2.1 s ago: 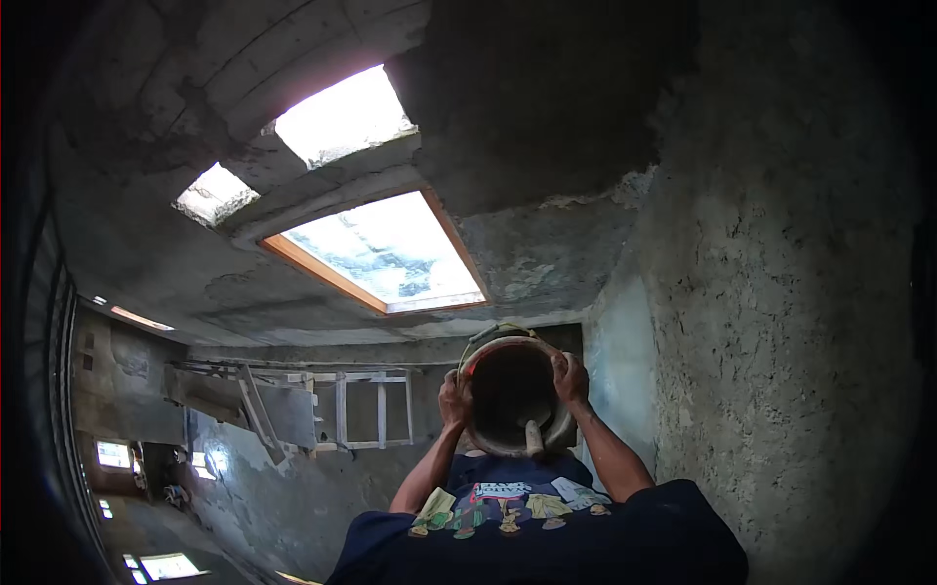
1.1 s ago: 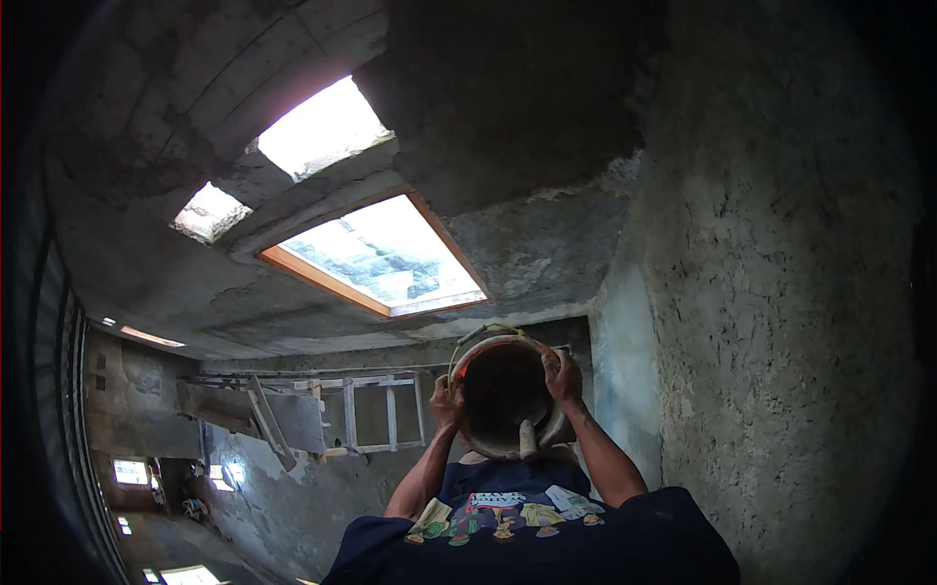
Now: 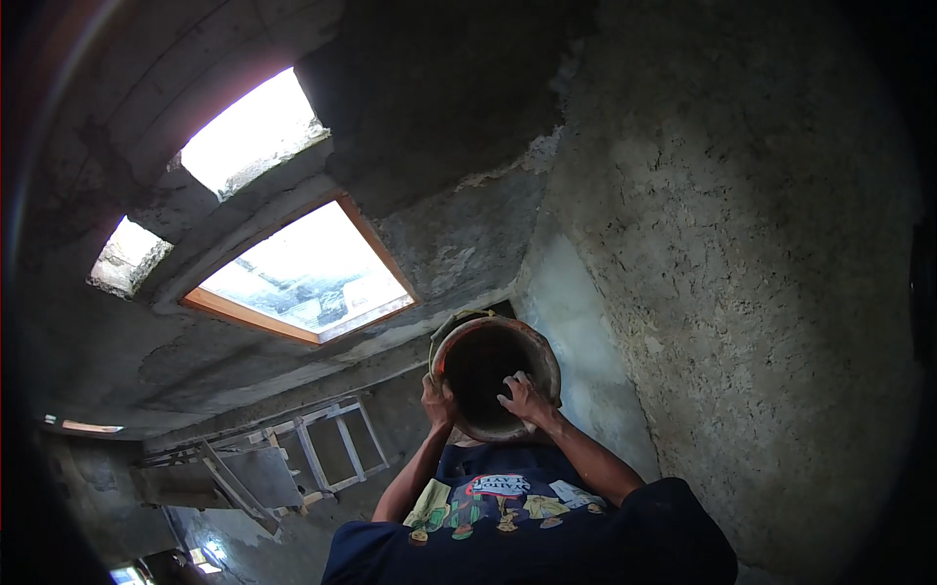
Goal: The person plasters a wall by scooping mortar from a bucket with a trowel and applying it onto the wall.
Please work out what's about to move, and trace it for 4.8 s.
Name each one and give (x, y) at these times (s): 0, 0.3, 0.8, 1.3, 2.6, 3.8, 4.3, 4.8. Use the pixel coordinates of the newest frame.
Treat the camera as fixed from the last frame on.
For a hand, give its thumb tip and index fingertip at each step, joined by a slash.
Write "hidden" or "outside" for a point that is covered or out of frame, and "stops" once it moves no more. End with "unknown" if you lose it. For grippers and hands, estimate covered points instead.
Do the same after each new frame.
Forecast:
wooden-handled trowel: (518, 398) (526, 401) (537, 380) (519, 378) (528, 395) (509, 416) (525, 382) (529, 378)
right hand: (500, 398)/(508, 380) (519, 424)/(524, 397) (556, 374)/(554, 372) (527, 389)/(527, 381) (547, 392)/(543, 378) (502, 410)/(512, 420) (519, 383)/(534, 385) (530, 390)/(547, 381)

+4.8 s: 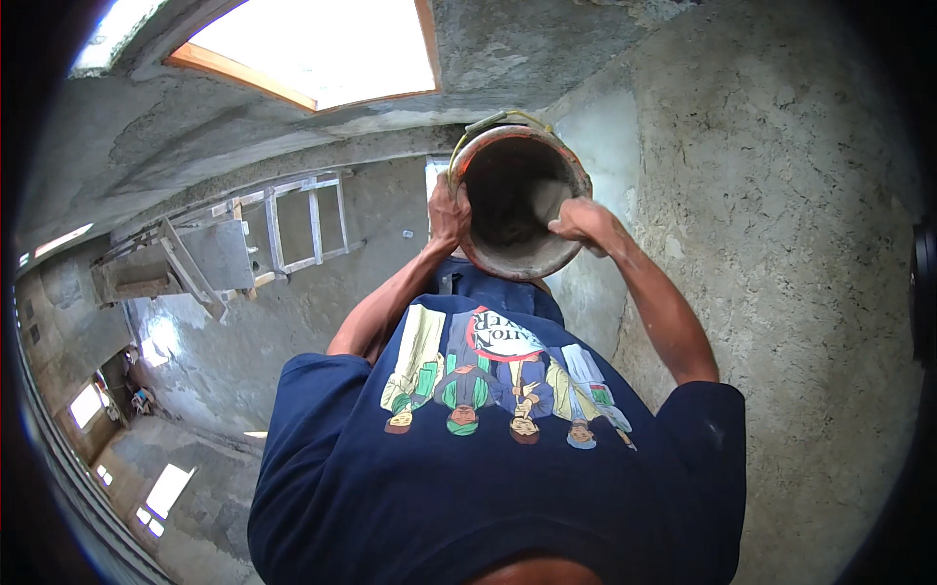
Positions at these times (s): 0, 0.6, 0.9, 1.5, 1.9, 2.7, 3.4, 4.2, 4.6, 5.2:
mortar-stained orange bucket: (518, 200) (542, 214) (542, 220) (516, 205) stops
wooden-handled trowel: (556, 212) (573, 235) (561, 253) (529, 226) (523, 222) (540, 235) (539, 219) (523, 228) (534, 198) (528, 208)
left hand: (462, 184)/(455, 177) (495, 194)/(494, 175) (496, 197)/(492, 180) (458, 195)/(449, 183) (454, 197)/(445, 188) (453, 196)/(446, 187) (454, 193)/(446, 183) stops
right hand: (551, 225)/(570, 223) (571, 222)/(577, 224) (564, 255)/(569, 258) (548, 214)/(531, 222) (525, 214)/(518, 234) (537, 248)/(553, 252) (562, 220)/(567, 223) (522, 223)/(526, 235) (530, 216)/(545, 218) (536, 213)/(555, 223)

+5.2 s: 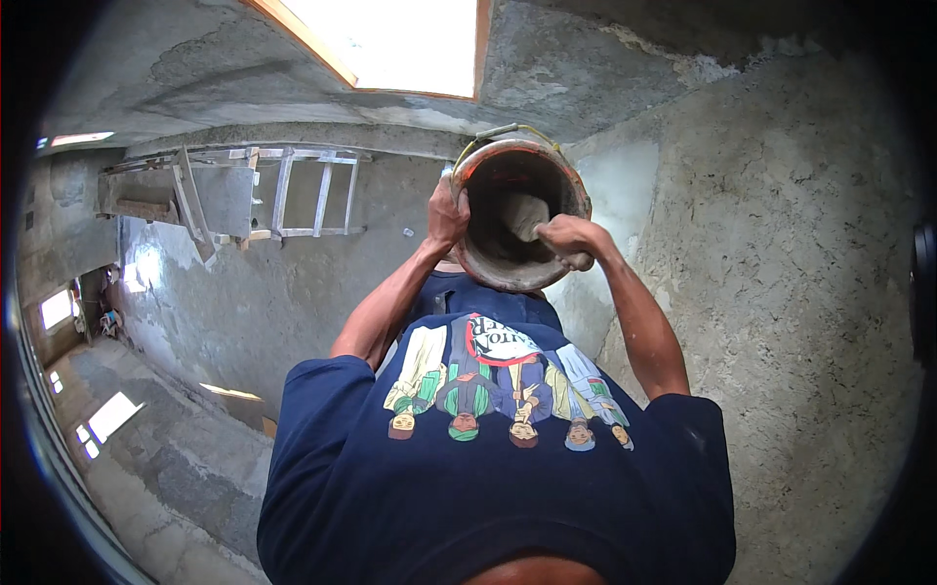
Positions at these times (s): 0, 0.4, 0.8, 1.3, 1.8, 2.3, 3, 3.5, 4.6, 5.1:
wooden-handled trowel: (533, 224) (545, 220) (538, 243) (540, 241) (539, 245) (536, 238) (540, 233) (531, 239) stops
left hand: (464, 190)/(458, 177) (464, 190)/(458, 178) (464, 191)/(459, 177) (464, 188)/(460, 179) (464, 190)/(459, 180) (468, 168)/(457, 155) (515, 150)/(511, 141) (497, 145)/(488, 163) (483, 132)/(474, 145) (476, 132)/(468, 138)
right hand: (539, 230)/(554, 245) (554, 230)/(560, 227) (541, 233)/(552, 244) (540, 237)/(549, 243) (538, 265)/(551, 266) (532, 267)/(539, 262) (529, 265)/(551, 251) (515, 263)/(533, 256) (522, 265)/(523, 254) (512, 254)/(525, 255)

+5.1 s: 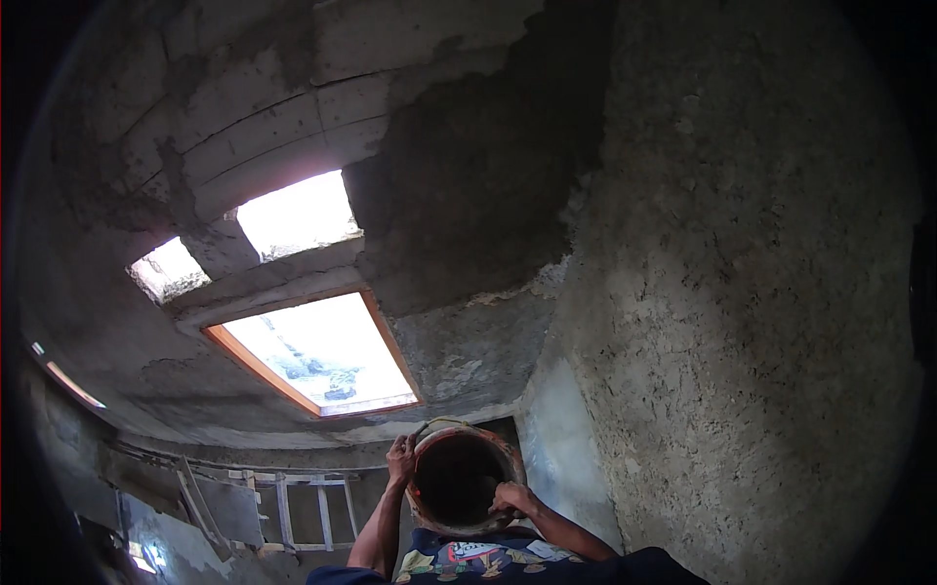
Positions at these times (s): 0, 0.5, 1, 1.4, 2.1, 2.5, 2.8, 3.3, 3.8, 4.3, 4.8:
wooden-handled trowel: (493, 494) (491, 491) (495, 491) (493, 489) (500, 493) (513, 488) (502, 469) (490, 487) (469, 495) (467, 495) (489, 490)
right hand: (489, 510)/(500, 506) (483, 514)/(497, 508) (486, 515)/(500, 508) (489, 511)/(496, 506) (496, 514)/(508, 503) (514, 494)/(517, 491) (512, 480)/(525, 475) (503, 492)/(513, 487) (489, 507)/(494, 495) (499, 511)/(502, 502) (522, 509)/(528, 488)

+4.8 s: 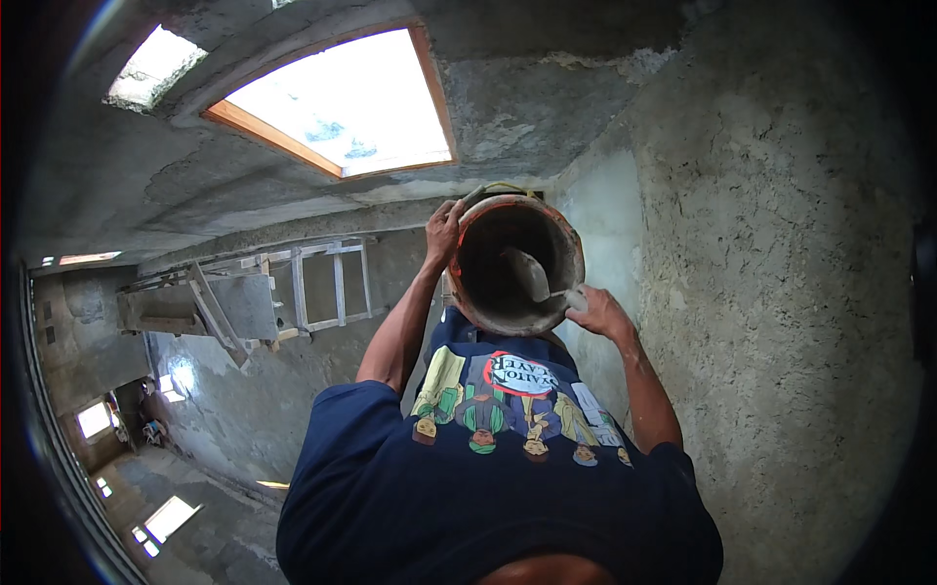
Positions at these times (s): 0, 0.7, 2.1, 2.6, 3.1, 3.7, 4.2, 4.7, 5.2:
mortar-stained orange bucket: (514, 265) (514, 264) (517, 261) (526, 258) (536, 225) (533, 184) (528, 202) (520, 208) (501, 213)
wooden-handled trowel: (536, 281) (516, 277) (540, 278) (554, 268) (556, 256) (563, 211) (655, 170) hidden hidden
left hand: (461, 203)/(465, 210) (463, 200)/(464, 205) (468, 206)/(472, 213) (545, 235)/(516, 249) (563, 191)/(530, 216) (561, 141)/(525, 171) (541, 157)/(518, 189) (534, 167)/(508, 199) (513, 181)/(494, 210)
right hand: (569, 314)/(578, 289) (536, 296)/(537, 286) (573, 320)/(580, 309) (580, 317)/(591, 307) (575, 303)/(589, 298) (585, 269)/(593, 258) (651, 227)/(637, 223) unknown

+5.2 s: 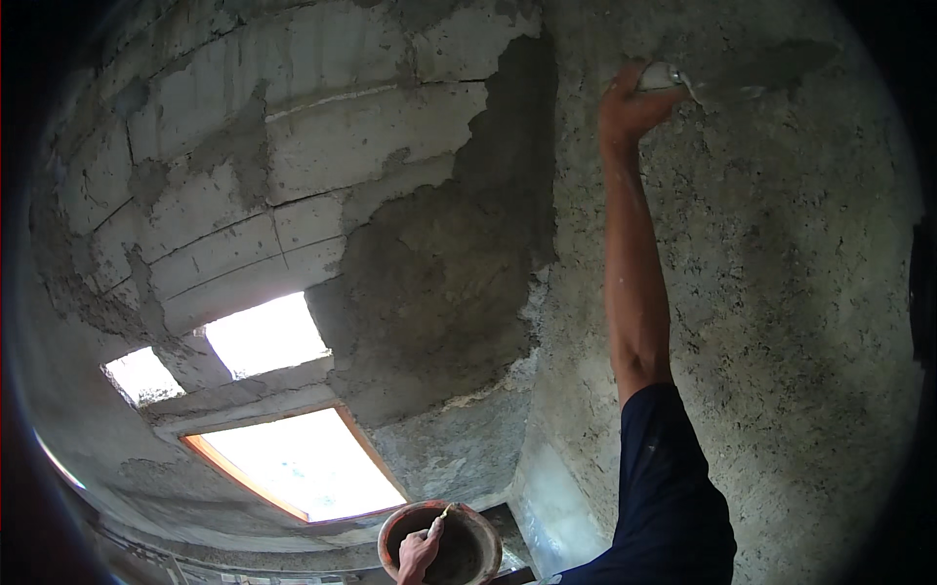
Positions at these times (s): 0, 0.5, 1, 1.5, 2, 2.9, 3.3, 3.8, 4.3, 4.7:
wooden-handled trowel: (732, 72) (610, 67) (557, 108) (538, 164) (505, 525) (460, 561) (476, 553) (482, 540) (525, 392) (606, 149)
left hand: (438, 522)/(435, 545) (437, 530)/(438, 545) (441, 531)/(439, 554) (447, 533)/(443, 550) (432, 514)/(432, 540) (414, 512)/(416, 540) (424, 505)/(426, 534) (427, 503)/(428, 531) (436, 511)/(435, 533) (445, 513)/(440, 538)
right hand: (634, 56)/(667, 64) (549, 87)/(578, 85) (529, 142)/(546, 136) (524, 224)/(528, 216) (559, 522)/(547, 511) (508, 563)/(501, 552) (525, 562)/(521, 550) (530, 557)/(533, 546) (534, 436)/(526, 434) (531, 167)/(555, 162)

